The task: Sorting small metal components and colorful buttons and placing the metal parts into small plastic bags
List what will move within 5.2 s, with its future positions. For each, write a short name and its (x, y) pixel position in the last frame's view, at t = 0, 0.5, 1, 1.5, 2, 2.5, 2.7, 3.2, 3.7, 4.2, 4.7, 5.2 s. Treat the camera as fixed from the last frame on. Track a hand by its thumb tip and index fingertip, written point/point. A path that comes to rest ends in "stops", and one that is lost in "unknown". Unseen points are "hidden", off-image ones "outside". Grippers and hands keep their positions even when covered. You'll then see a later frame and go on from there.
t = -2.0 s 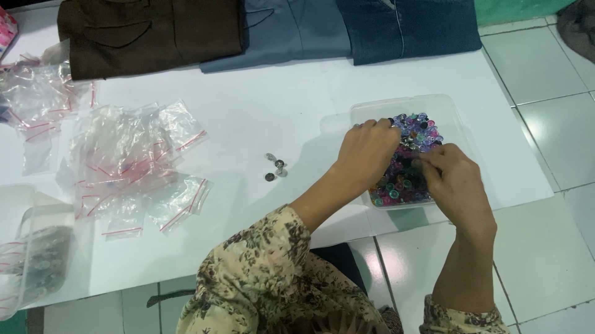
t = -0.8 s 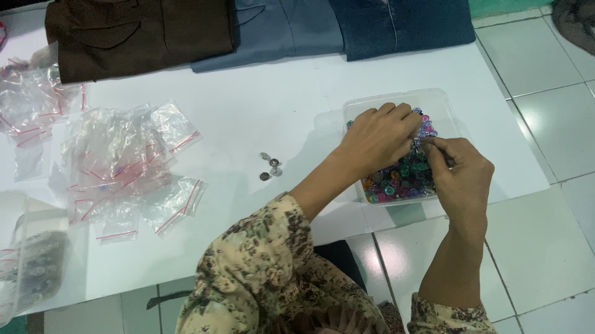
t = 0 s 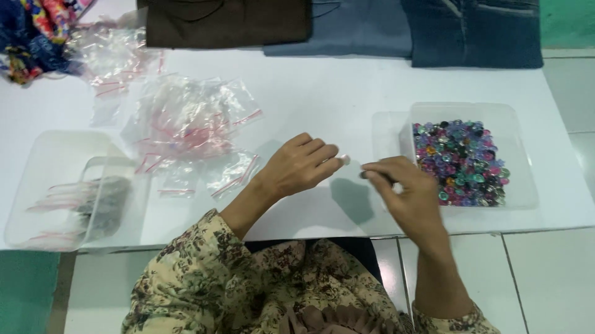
gray metal button: (345, 160) (335, 165) (327, 169) (319, 173) stops
gray metal button: (363, 174) (331, 172) stops
left hand: (342, 160)/(335, 164) (311, 171)/(307, 176) (353, 159)/(358, 158) (437, 132)/(440, 136) (441, 129)/(440, 135) (447, 125)/(444, 128) (453, 124)/(450, 127) (465, 119)/(469, 117) (448, 122)/(459, 114) (443, 120)/(452, 114) stops
right hand: (366, 173)/(362, 168) (333, 167)/(328, 164) (373, 174)/(368, 161) (469, 146)/(465, 142) (470, 152)/(463, 146) (461, 154)/(460, 146) (465, 145)/(465, 136) (474, 140)/(465, 131) (472, 140)/(460, 131) (454, 131)/(447, 126) (465, 133)/(457, 128) (450, 136)/(451, 130)

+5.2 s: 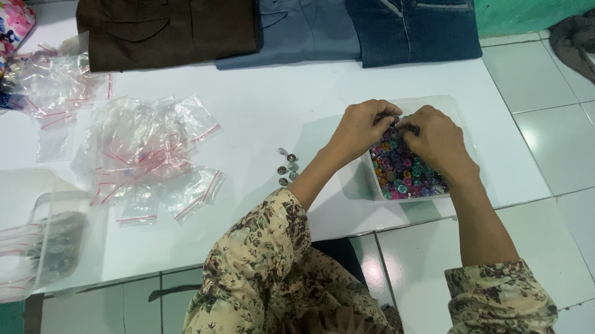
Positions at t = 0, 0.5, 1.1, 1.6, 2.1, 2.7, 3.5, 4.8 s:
dark gray metal button: hidden hidden (378, 132) (284, 188) (286, 192) stops
silver metal button: hidden hidden (396, 136) (311, 190) (293, 190) hidden hidden (292, 191)
left hand: (391, 118)/(399, 110) (390, 118)/(399, 112) (375, 137)/(383, 129) (279, 192)/(284, 182) (283, 197)/(285, 185) (319, 176)/(326, 167) (360, 137)/(378, 138) (380, 142)/(385, 138)
right hand: (402, 132)/(404, 126) (404, 135)/(402, 128) (402, 140)/(400, 135) (312, 188)/(312, 185) (299, 190)/(300, 189) (333, 203)/(329, 199) (408, 162)/(405, 158) (393, 160)/(396, 148)

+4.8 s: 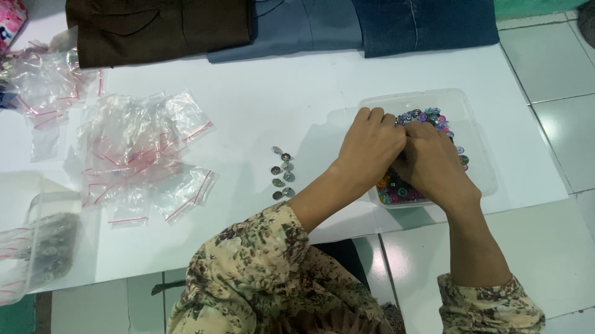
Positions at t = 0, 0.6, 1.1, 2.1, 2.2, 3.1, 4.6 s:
small clear zip bag with red strip: (185, 192) (185, 192) (185, 192) (185, 192) (185, 192) (203, 194) (259, 137)
dark shiny metal button: hidden (385, 148) (346, 170) (273, 144) stops
left hand: (382, 140)/(387, 136) (345, 162)/(349, 164) (291, 160)/(303, 153) (262, 137)/(268, 131) (242, 139)/(246, 132) (167, 201)/(167, 189) (259, 132)/(249, 131)
right hand: (396, 159)/(400, 146) (388, 145)/(389, 146) (358, 169)/(354, 164) (289, 135)/(291, 130) (277, 135)/(277, 131) (207, 176)/(207, 174) (265, 128)/(264, 128)

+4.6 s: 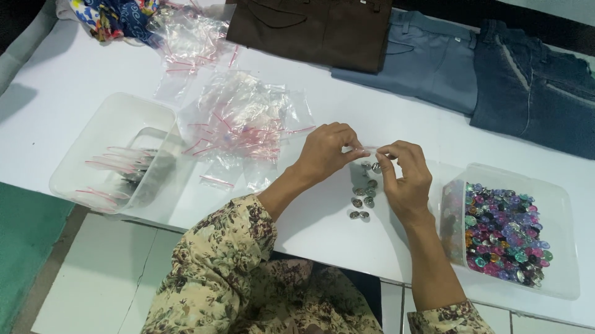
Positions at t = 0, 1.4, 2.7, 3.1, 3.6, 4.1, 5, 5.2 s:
left hand: (364, 152)/(357, 148) (369, 164)/(371, 136) (369, 173)/(372, 143) stops
right hand: (380, 152)/(379, 152) (392, 152)/(391, 147) (382, 154)/(378, 145) (379, 160)/(377, 152) (378, 159)/(379, 155) (385, 151)/(384, 147) (387, 156)/(389, 155) (376, 158)/(375, 153)

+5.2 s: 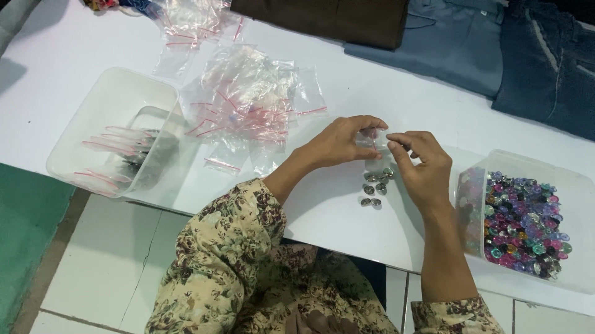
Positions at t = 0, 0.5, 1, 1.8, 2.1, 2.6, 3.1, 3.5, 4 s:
small clear zip bag with red strip: (376, 143) (370, 130) (372, 135) (378, 146) (368, 126) (368, 126) (378, 148) (378, 149) (361, 118)
pale silver metal button: (382, 178) (382, 178) (382, 168) (389, 145) hidden hidden hidden hidden hidden
dark round metal button: (369, 176) (369, 176) (369, 176) (369, 176) (369, 176) (369, 176) (393, 148) hidden hidden
gray metal button: (381, 188) (381, 188) (381, 188) (381, 188) (381, 188) (388, 169) (396, 149) (388, 145) hidden
left hand: (378, 160)/(382, 128) (375, 148)/(377, 114) (376, 152)/(377, 120) (381, 161)/(387, 131) (374, 143)/(375, 111) (373, 143)/(375, 111) (382, 165)/(388, 134) (383, 166)/(389, 135) (368, 135)/(369, 103)
right hand: (389, 142)/(388, 136) (387, 180)/(380, 167) (384, 167)/(381, 163) (396, 143)/(396, 136) (393, 161)/(393, 150) (370, 179)/(363, 172) (394, 151)/(392, 144) (392, 149)/(390, 143) (363, 206)/(355, 181)

